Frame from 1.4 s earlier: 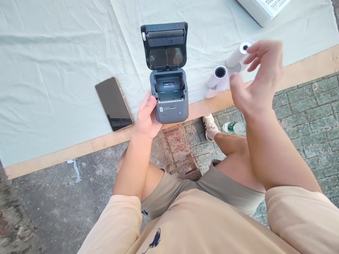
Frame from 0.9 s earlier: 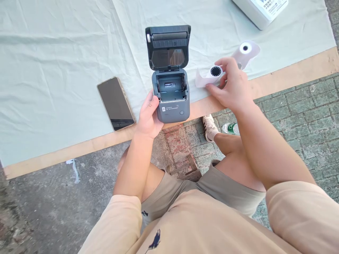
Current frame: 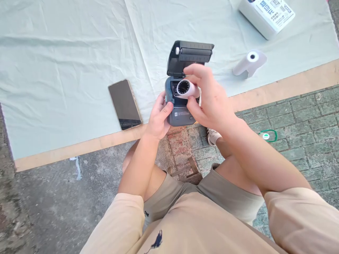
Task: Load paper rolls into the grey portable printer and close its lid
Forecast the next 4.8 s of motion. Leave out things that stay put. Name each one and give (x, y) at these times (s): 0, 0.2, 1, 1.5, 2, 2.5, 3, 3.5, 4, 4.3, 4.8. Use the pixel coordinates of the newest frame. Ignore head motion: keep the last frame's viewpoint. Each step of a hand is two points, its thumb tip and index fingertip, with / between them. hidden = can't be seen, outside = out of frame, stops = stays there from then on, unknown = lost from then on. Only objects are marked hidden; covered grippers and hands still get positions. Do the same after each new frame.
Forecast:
grey portable printer: (180, 95) (180, 98) (182, 99) (179, 95) (183, 102) (180, 102) (186, 97) (180, 94) stops
white paper roll with wide black core: (188, 89) (182, 92) (183, 91) (181, 100) (184, 116) (179, 118) (189, 105) (222, 87) (224, 77) (216, 80) (216, 80)
left hand: (171, 99)/(174, 92) (172, 100)/(174, 93) (171, 98)/(175, 93) (176, 108)/(175, 94) (175, 111)/(176, 95) (163, 95)/(172, 97) (175, 106)/(176, 93) (165, 96)/(172, 94) (159, 93)/(172, 96) (160, 95)/(172, 96) (164, 95)/(172, 93)
right hand: (193, 98)/(180, 75) (190, 97)/(174, 85) (186, 94)/(182, 95) (193, 97)/(194, 91) (187, 104)/(190, 73) (187, 119)/(182, 77) (191, 98)/(182, 94) (223, 80)/(223, 65) (205, 85)/(219, 72) (209, 91)/(211, 74) (240, 68)/(254, 49)

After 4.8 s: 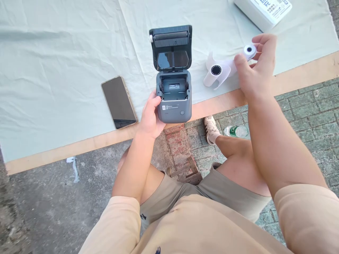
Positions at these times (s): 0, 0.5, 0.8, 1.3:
white paper roll with narrow core: (244, 57) (246, 51) (288, 30) (248, 40)
right hand: (236, 63)/(250, 42) (236, 65)/(258, 37) (286, 40)/(303, 15) (235, 48)/(264, 33)

